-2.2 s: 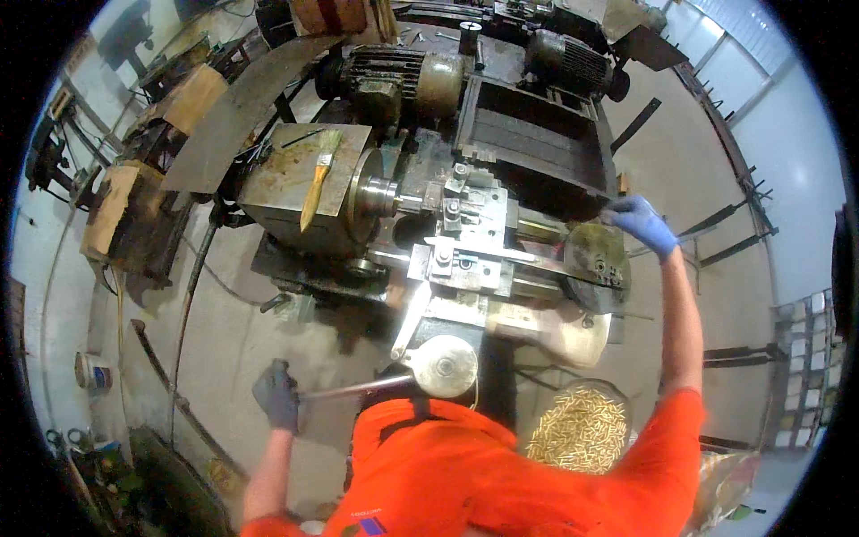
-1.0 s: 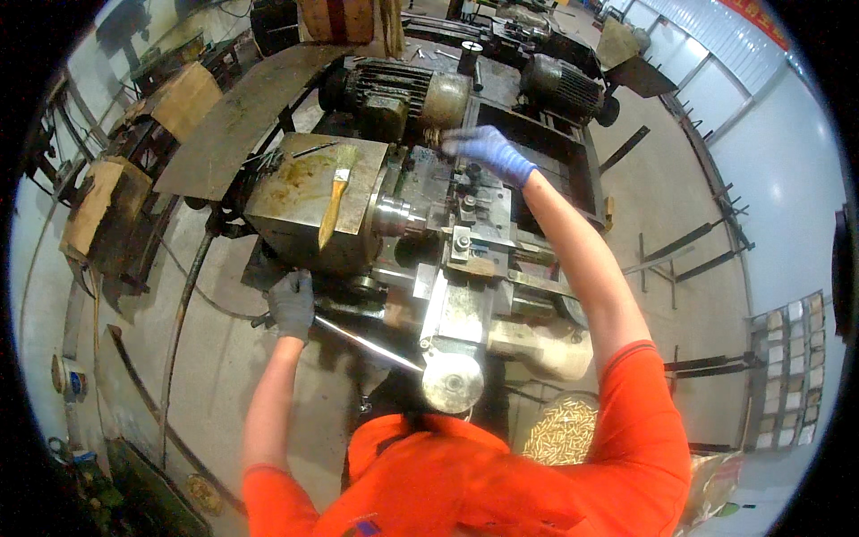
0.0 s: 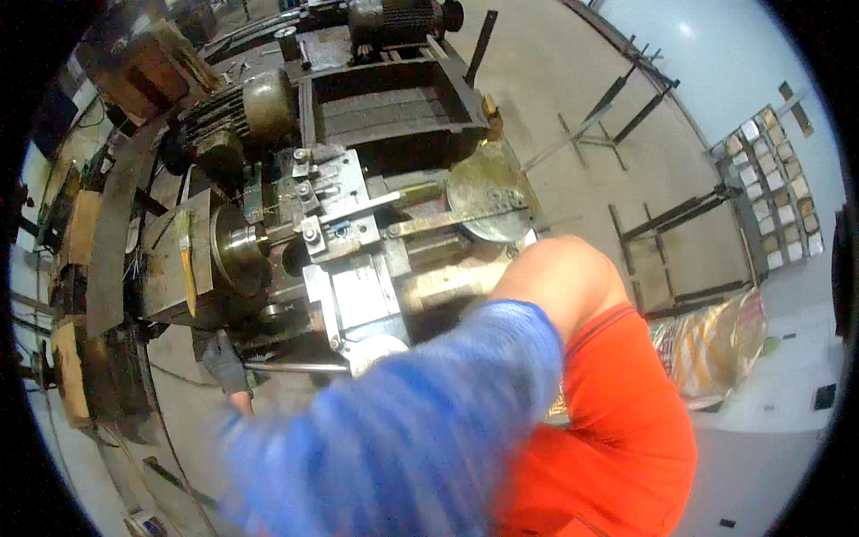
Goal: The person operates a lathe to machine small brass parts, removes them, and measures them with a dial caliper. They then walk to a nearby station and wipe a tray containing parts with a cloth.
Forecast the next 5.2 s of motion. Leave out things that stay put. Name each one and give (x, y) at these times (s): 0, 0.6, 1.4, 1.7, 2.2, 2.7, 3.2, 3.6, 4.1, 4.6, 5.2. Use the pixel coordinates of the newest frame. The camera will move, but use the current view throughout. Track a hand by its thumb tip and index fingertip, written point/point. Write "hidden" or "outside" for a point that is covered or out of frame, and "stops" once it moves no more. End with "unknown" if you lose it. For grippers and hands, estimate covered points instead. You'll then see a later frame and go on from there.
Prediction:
long feed lever on steel disc: (570, 136) (570, 136) (558, 156) (594, 188) (613, 249) (615, 286) (603, 291) (594, 282) (616, 226) (594, 281) (606, 250)
right hand: (421, 533)/(349, 500) (442, 519)/(414, 488) (538, 177)/(541, 163) (570, 199)/(579, 188) (627, 267)/(638, 270) (622, 304)/(636, 308) (616, 319)/(629, 320) (593, 287)/(603, 282) (599, 220)/(607, 220) (587, 284)/(601, 287) (602, 250)/(611, 250)

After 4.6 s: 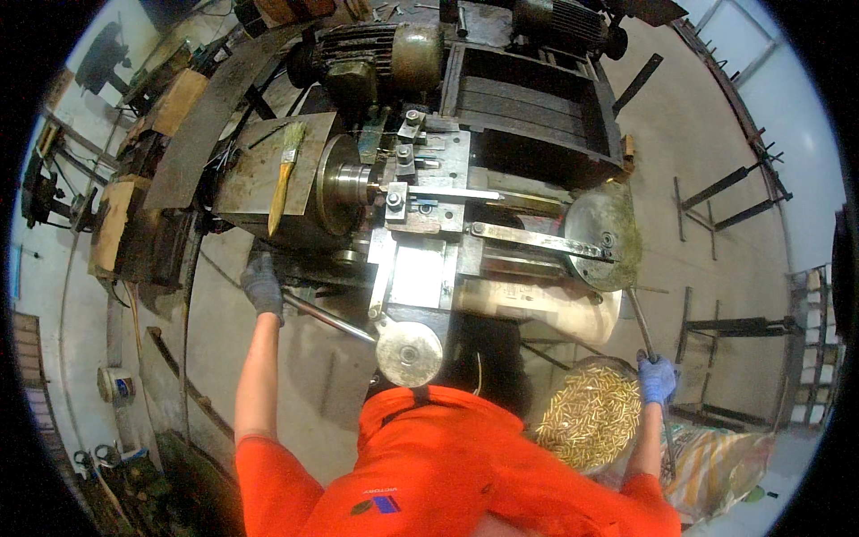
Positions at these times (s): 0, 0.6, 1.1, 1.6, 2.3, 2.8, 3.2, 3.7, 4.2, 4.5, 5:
long feed lever on steel disc: (650, 354) (673, 328) (694, 278) (696, 298) stops
long curved steel clamping lever: (184, 336) (184, 336) (184, 336) (184, 336) (184, 336) (184, 336) (185, 333) (178, 337) (177, 346) (210, 365) (204, 320)
small brass part: (374, 185) (374, 185) (374, 185) (374, 185) (374, 185) (374, 185) (374, 185) (377, 181) (380, 177) (382, 177) (392, 166)
left hand: (267, 252)/(271, 258) (265, 257)/(269, 259) (266, 263)/(274, 261) (284, 296)/(277, 293) (285, 301)/(282, 297) (239, 303)/(234, 293) (188, 362)/(187, 363) (173, 353)/(185, 366) (170, 354)/(187, 370) (226, 373)/(233, 383) (175, 263)/(179, 262)
right hand: (642, 354)/(652, 362) (667, 326)/(676, 329) (660, 280)/(686, 263) (607, 350)/(616, 345) (604, 357)/(610, 350) (579, 273)/(591, 260) (481, 225)/(498, 206) (377, 220)/(394, 196) (365, 206)/(392, 182) (366, 207)/(396, 181) (392, 192)/(407, 180)

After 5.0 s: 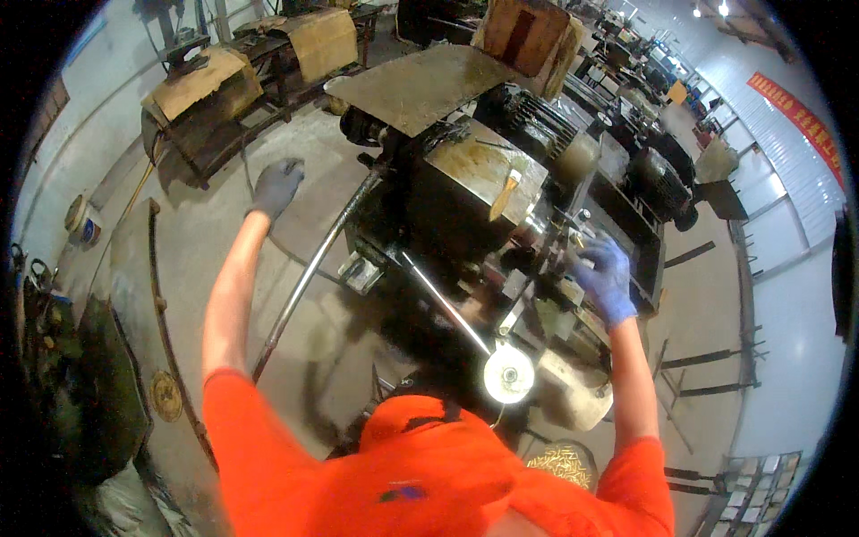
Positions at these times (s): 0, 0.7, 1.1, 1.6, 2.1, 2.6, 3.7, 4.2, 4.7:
small brass part: (578, 240) (630, 332) (631, 350) (626, 372) (639, 335) (598, 338) (557, 381) stops
left hand: (302, 166)/(299, 168) (334, 120)/(334, 115) (338, 111)/(337, 108) (354, 101)/(345, 97) (322, 111)/(315, 107) (523, 315)/(523, 307) (547, 387)/(551, 380) (533, 383)/(538, 384) (541, 376)/(541, 383)
right hand: (571, 256)/(580, 254) (623, 339)/(629, 344) (625, 355)/(630, 359) (618, 376)/(622, 383) (632, 344)/(636, 352) (577, 361)/(591, 356) (542, 421)/(554, 399) (545, 408)/(555, 390) (545, 406)/(557, 391)

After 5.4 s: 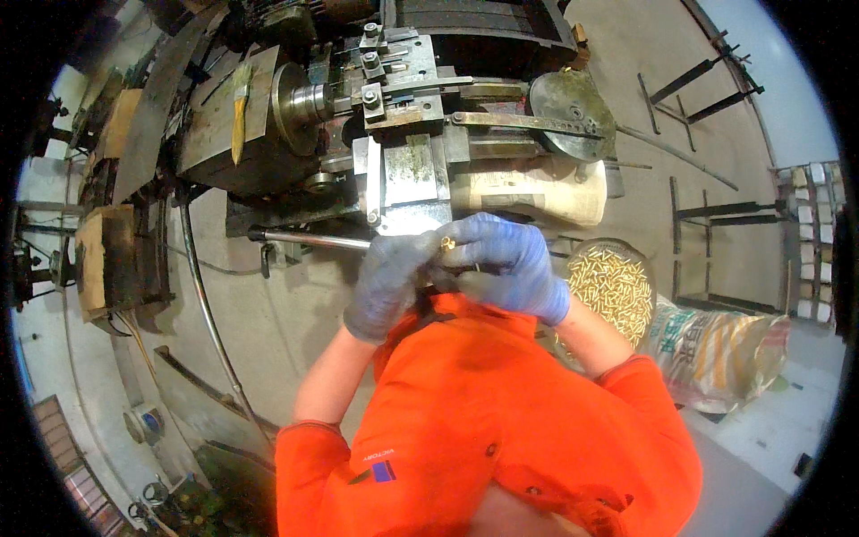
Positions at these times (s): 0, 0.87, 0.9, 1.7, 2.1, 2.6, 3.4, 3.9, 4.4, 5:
left hand: (429, 238)/(447, 249) (442, 244)/(448, 264) (444, 244)/(448, 265) (427, 255)/(451, 249) (443, 277)/(449, 250) (443, 276)/(451, 250) (431, 249)/(450, 248) (460, 260)/(446, 262) (431, 265)/(425, 283) (397, 294)/(391, 269)
right hand: (457, 289)/(450, 260) (446, 299)/(452, 270) (445, 301)/(451, 271) (452, 310)/(454, 269) (451, 305)/(452, 263) (454, 304)/(450, 262) (451, 285)/(453, 246) (454, 307)/(463, 290) (433, 314)/(432, 297) (402, 326)/(405, 307)

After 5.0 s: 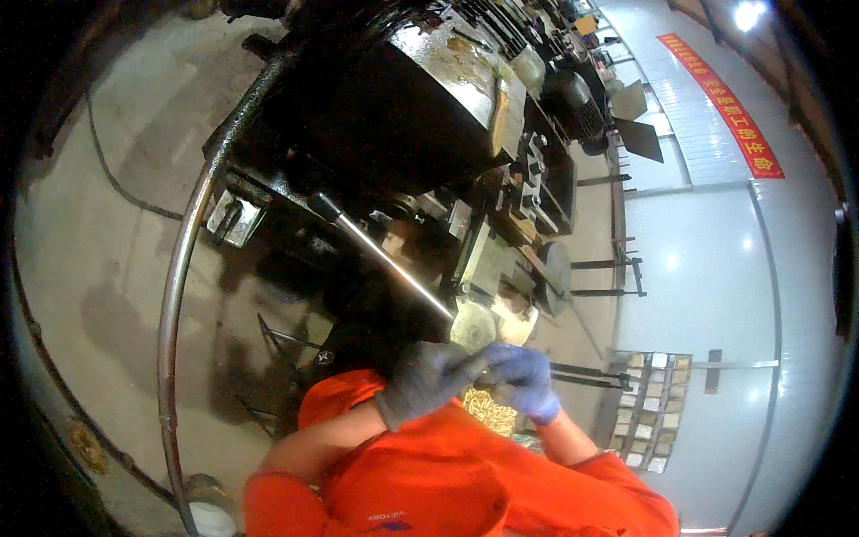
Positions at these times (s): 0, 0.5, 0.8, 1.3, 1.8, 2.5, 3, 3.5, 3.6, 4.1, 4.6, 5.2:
chrome lever with black grip: (384, 256) (384, 256) (384, 256) (384, 256) (384, 256) (384, 256) (384, 256) (384, 256) (394, 268) (327, 284) (370, 277) (415, 294)
long feed lever on steel disc: (585, 328) (585, 328) (585, 328) (585, 328) (585, 328) (585, 328) (585, 328) (585, 328) (585, 328) (564, 316) (563, 320) (574, 305)
small brass part: hidden (497, 359) (528, 367) (545, 378) (542, 381) (544, 377) (543, 384) (554, 352) (573, 321) (569, 288) (577, 287) (436, 504)
steel lathe tool slide: (528, 201) (528, 201) (528, 201) (528, 201) (528, 201) (528, 201) (528, 201) (528, 201) (530, 207) (486, 201) (551, 215) (547, 233)
left hand: (477, 370)/(500, 348) (479, 354)/(455, 373) (519, 365)/(493, 382) (551, 380)/(519, 394) (541, 382)/(515, 391) (546, 381)/(518, 390) (549, 378)/(519, 388) (512, 343)/(487, 341) (466, 275)/(443, 271) (361, 235)/(341, 237) (380, 229)/(358, 235) (374, 217)/(352, 194)
right hand: (492, 400)/(481, 383) (508, 400)/(492, 373) (529, 409)/(520, 381) (537, 415)/(541, 389) (528, 413)/(546, 393) (530, 413)/(543, 392) (530, 414)/(545, 398) (541, 375)/(551, 363) (561, 334)/(566, 325) (564, 284)/(559, 293) (575, 283)/(566, 290) (431, 498)/(424, 503)

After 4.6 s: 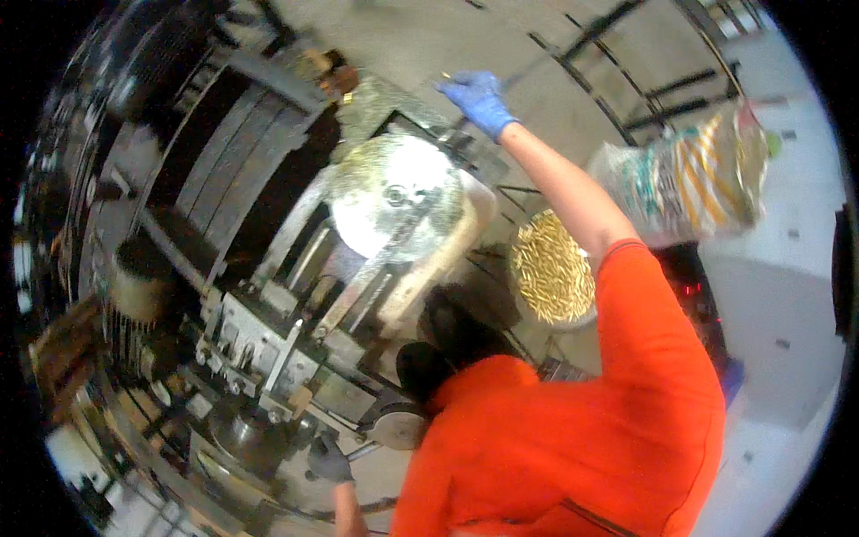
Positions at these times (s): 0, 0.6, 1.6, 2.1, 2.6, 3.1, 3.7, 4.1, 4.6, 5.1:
long feed lever on steel disc: (503, 91) (501, 49) stops
small brass part: (446, 75) (598, 372) (590, 379) (593, 397) (617, 396) (652, 353) (699, 276) (709, 185) (680, 41) outside
steel lathe tool slide: (275, 360) (298, 373) (298, 373) (298, 373) (298, 373) (298, 373) hidden hidden hidden hidden
left hand: (321, 434)/(326, 432) (313, 419)/(301, 416) (306, 413)/(290, 396) (306, 398)/(294, 384) (426, 376)/(408, 361) (662, 368)/(646, 363) (702, 275)/(691, 277) (708, 183)/(706, 183) (676, 38)/(683, 45) outside
right hand: (434, 88)/(446, 92) (585, 378)/(589, 377) (576, 395)/(584, 385) (580, 407)/(588, 404) (603, 401)/(611, 397) (650, 395)/(654, 377) (713, 300)/(709, 288) (730, 260)/(728, 252) (790, 185)/(780, 187) outside

